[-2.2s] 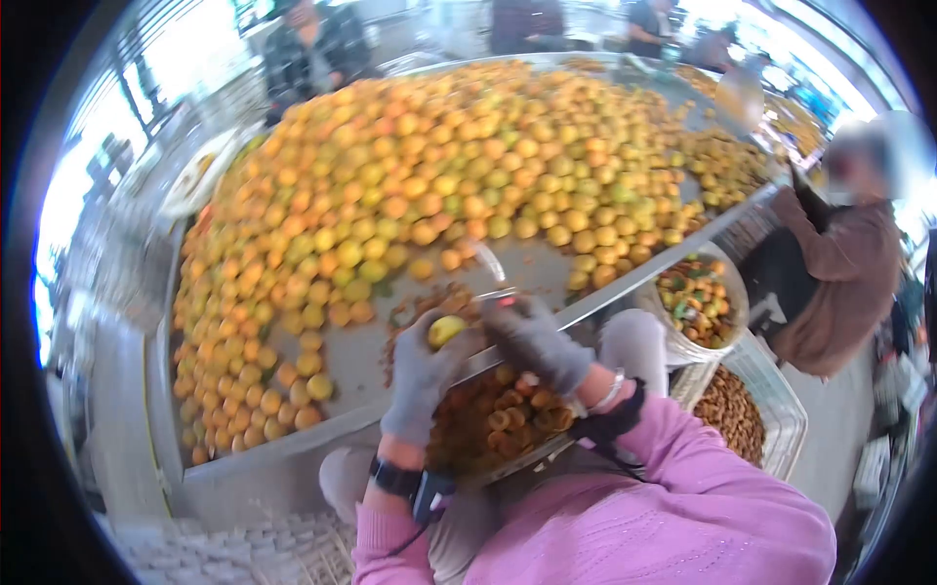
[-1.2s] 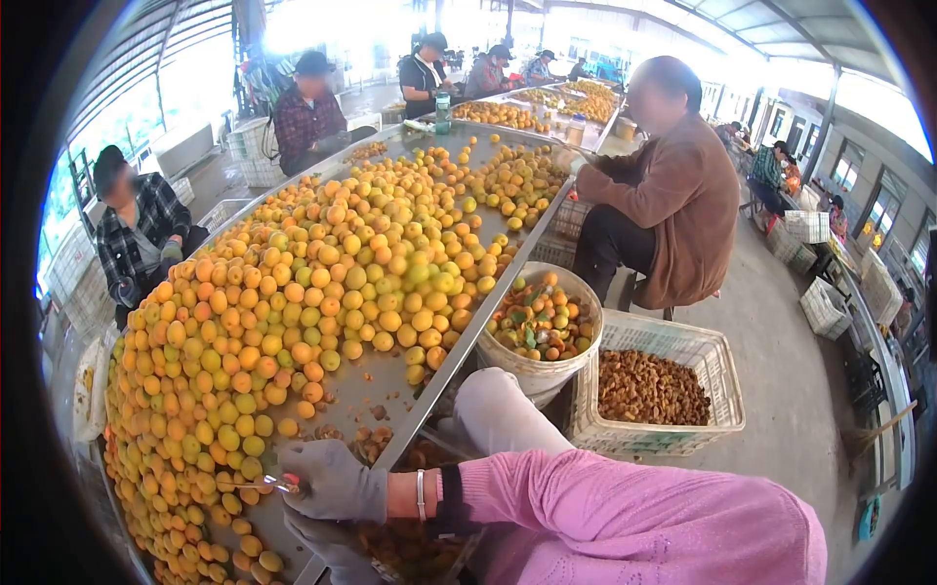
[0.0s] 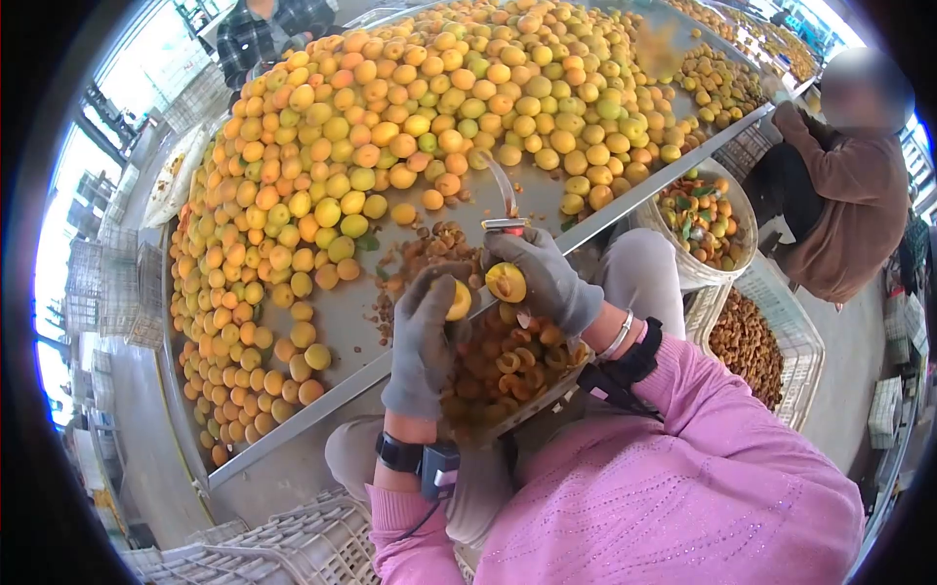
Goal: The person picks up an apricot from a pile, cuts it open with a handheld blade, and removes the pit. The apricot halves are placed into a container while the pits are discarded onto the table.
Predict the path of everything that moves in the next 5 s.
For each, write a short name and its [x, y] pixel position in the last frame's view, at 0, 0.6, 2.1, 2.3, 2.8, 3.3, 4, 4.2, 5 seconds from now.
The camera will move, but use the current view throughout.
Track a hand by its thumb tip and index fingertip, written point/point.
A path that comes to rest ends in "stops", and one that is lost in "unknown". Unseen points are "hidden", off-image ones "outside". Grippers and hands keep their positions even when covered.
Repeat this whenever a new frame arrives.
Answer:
curved knife with red handle: [507, 219] [483, 224] [352, 212] [383, 171] [468, 172] [418, 189] [426, 162] [623, 109] [642, 130]
yellow apricot: [482, 291] [478, 280] hidden [391, 286] hidden hidden hidden hidden hidden
blushed orange apricot: hidden hidden hidden hidden hidden [424, 198] [405, 197] [580, 120] hidden
left hand: [448, 279]/[462, 265] [486, 293]/[477, 272] [426, 286]/[418, 262] [402, 271]/[397, 246] [400, 263]/[397, 260] [447, 281]/[462, 285] [376, 262]/[378, 252] [392, 264]/[395, 260] [387, 267]/[393, 262]
right hand: [490, 242]/[481, 257] [474, 232]/[471, 236] [330, 240]/[345, 260] [349, 197]/[356, 220] [443, 187]/[446, 193] [414, 211]/[425, 205] [422, 184]/[438, 206] [599, 124]/[600, 146] [627, 145]/[630, 151]

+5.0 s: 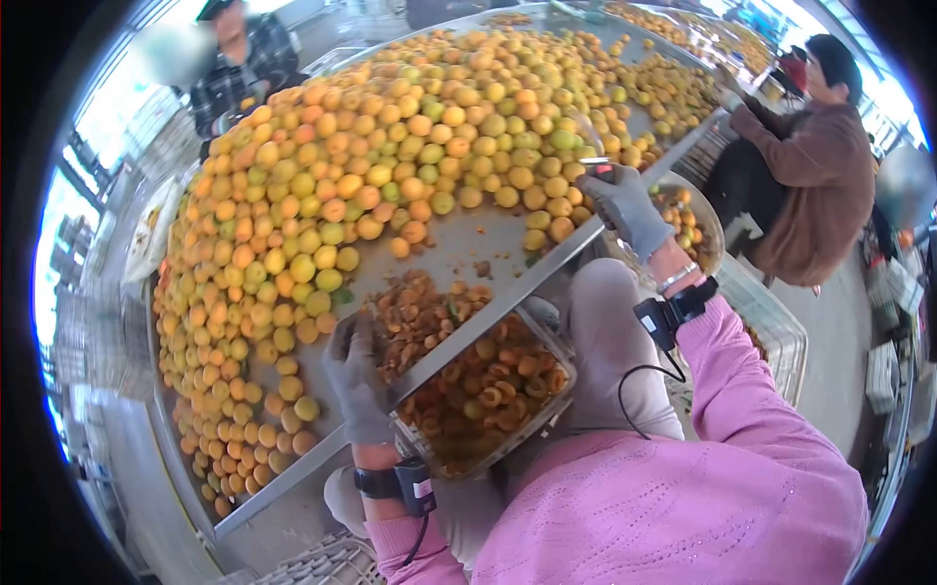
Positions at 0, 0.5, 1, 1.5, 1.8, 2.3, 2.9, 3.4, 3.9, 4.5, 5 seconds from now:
curved knife with red handle: [594, 161] [440, 194] [377, 258] [354, 313] [359, 312] [379, 304] [378, 336] [405, 334] [412, 342] [412, 342] [416, 311]
pale yellow apricot: hidden hidden [360, 297] [339, 329] [341, 328] [334, 327] [333, 332] [352, 331] [357, 345] [359, 338] [371, 335]
left hand: [362, 322]/[368, 316] [377, 325]/[378, 315] [334, 307]/[358, 282] [315, 334]/[343, 309] [331, 334]/[349, 314] [324, 326]/[333, 314] [307, 342]/[338, 312] [357, 353]/[361, 307] [367, 365]/[367, 320] [351, 351]/[363, 305] [390, 336]/[379, 312]
right hand: [581, 178]/[584, 183] [441, 209]/[450, 194] [370, 302]/[367, 282] [351, 330]/[368, 323] [350, 325]/[359, 321] [378, 313]/[388, 297] [376, 353]/[370, 331] [403, 360]/[397, 351] [409, 367]/[408, 362] [409, 368]/[403, 368] [405, 352]/[416, 359]

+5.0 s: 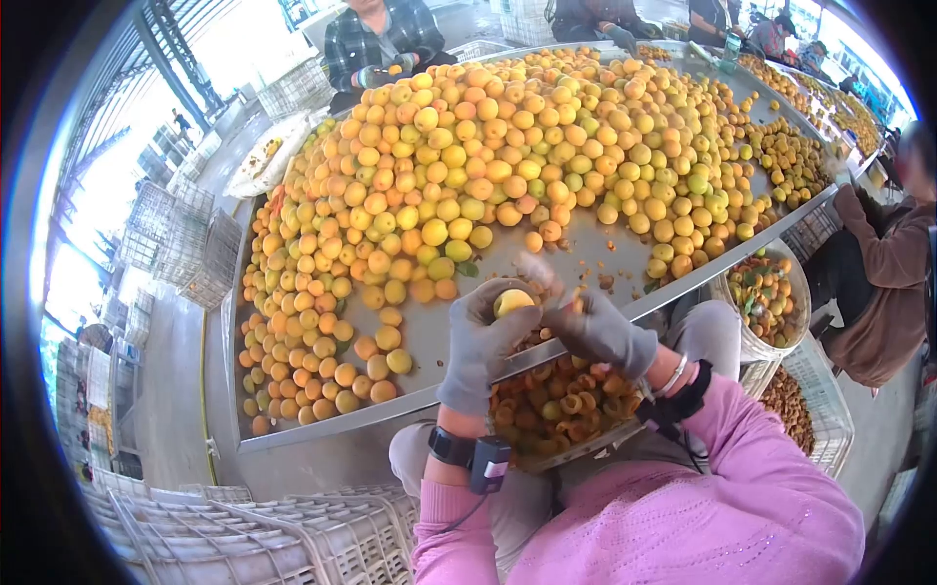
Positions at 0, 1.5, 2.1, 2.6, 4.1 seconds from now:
curved knife with red handle: [559, 297] [575, 290] [546, 237] [510, 256] [530, 198]
pale yellow apricot: [514, 306] [531, 322] hidden hidden hidden
left hand: [534, 312]/[526, 288] [509, 297]/[541, 300] [519, 300]/[538, 308] [527, 327]/[532, 313] [524, 282]/[521, 302]
right hand: [542, 330]/[542, 341] [563, 299]/[553, 302] [520, 242]/[520, 265] [489, 266]/[501, 290] [504, 200]/[507, 226]

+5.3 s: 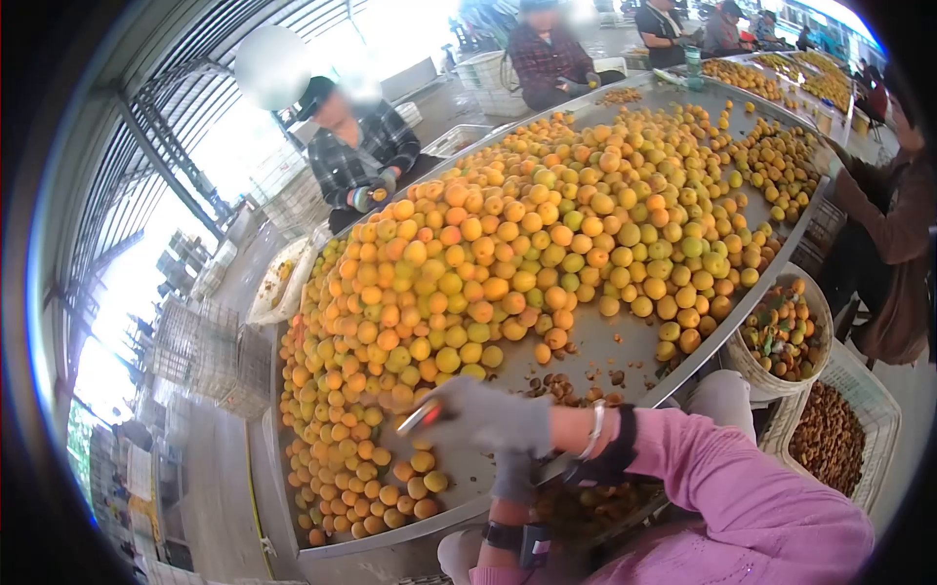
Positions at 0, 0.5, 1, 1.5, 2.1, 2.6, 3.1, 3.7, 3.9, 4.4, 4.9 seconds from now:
curved knife with red handle: [419, 417] [483, 422] [564, 290] [565, 330] [714, 336] [650, 352] [652, 352] [662, 346] [673, 342] [639, 441] [633, 466]
orange apricot: hidden hidden hidden hidden hidden hidden hidden hidden [525, 327] [514, 478] [531, 473]
left hand: [541, 385]/[542, 368] [564, 450]/[572, 434] [588, 463]/[603, 439] [592, 459]/[601, 437] [535, 369]/[522, 354] [519, 310]/[502, 288] [529, 283]/[513, 263] [540, 336]/[532, 309] [537, 340]/[524, 312] [496, 473]/[515, 455] [535, 486]/[532, 462]
right hand: [418, 437]/[415, 432] [489, 436]/[491, 418] [562, 300]/[568, 293] [566, 341]/[573, 334] [717, 346]/[723, 335] [650, 366]/[648, 357] [654, 371]/[650, 358] [667, 364]/[662, 355] [678, 362]/[670, 356] [643, 461]/[632, 445] [636, 488]/[629, 470]

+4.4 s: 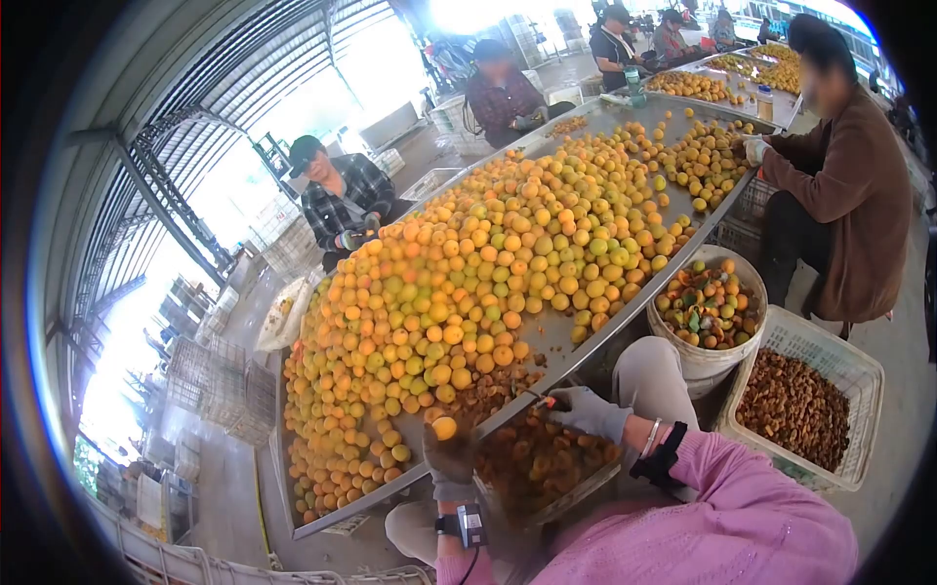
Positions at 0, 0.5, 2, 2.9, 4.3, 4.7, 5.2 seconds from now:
curved knife with red handle: [543, 399] [544, 422] [493, 352] [524, 350] hidden [583, 272] [516, 384]
orange apricot: [444, 429] [454, 422] [429, 396] [448, 393] [458, 394] [458, 394] [460, 384]
left hand: [428, 422]/[445, 411] [457, 432]/[456, 415] [414, 388]/[431, 387] [429, 384]/[447, 383] [448, 390]/[459, 389] [450, 386]/[458, 380] [454, 383]/[463, 376]
right hand: [545, 415]/[541, 405] [546, 440]/[543, 428] [491, 362]/[501, 354] [517, 362]/[530, 348] [671, 216]/[655, 178] [559, 298]/[572, 273] [521, 398]/[525, 387]

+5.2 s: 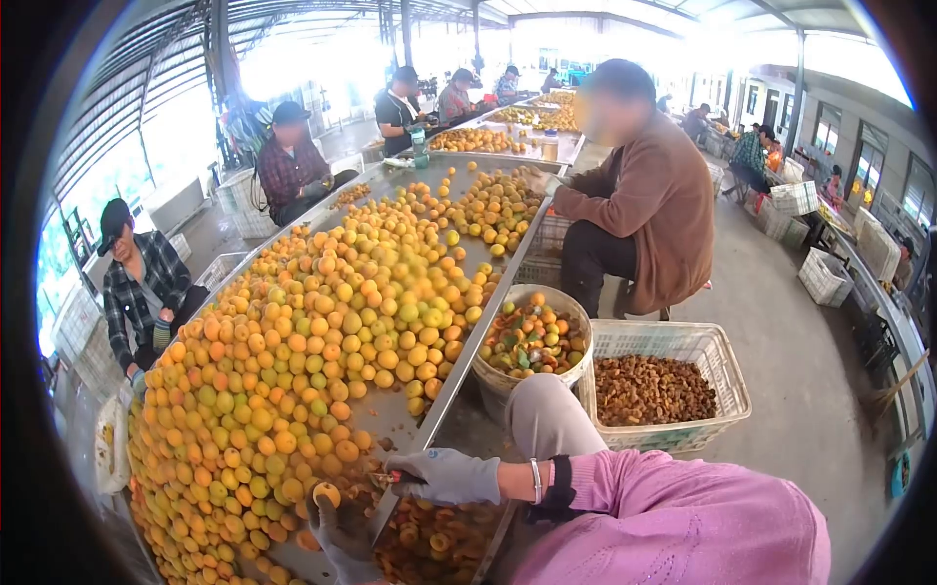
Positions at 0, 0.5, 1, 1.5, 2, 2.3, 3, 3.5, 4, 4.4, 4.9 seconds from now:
curved knife with red handle: [387, 477] [351, 504] [347, 498] [360, 501] [359, 506] [356, 499] [364, 499] [331, 456] [334, 439] [349, 438] [369, 446]
orange apricot: [326, 496] [317, 502] [317, 499] [321, 505] [323, 513] [317, 497] [332, 504] [338, 494] [338, 488] [346, 487] [362, 489]
left hand: [320, 497]/[323, 486] [309, 513]/[312, 486] [307, 509]/[311, 481] [336, 509]/[320, 486] [323, 510]/[322, 493] [320, 504]/[319, 484] [325, 508]/[327, 486] [344, 492]/[335, 483] [317, 505]/[337, 493] [312, 506]/[319, 483] [329, 493]/[325, 485]
right hand: [400, 489]/[395, 476] [355, 513]/[360, 509] [353, 507]/[354, 501] [366, 514]/[366, 512] [364, 517]/[371, 517] [357, 511]/[358, 519] [363, 514]/[381, 527] [333, 469]/[340, 478] [335, 483]/[331, 466] [357, 479]/[345, 459] [373, 453]/[370, 475]

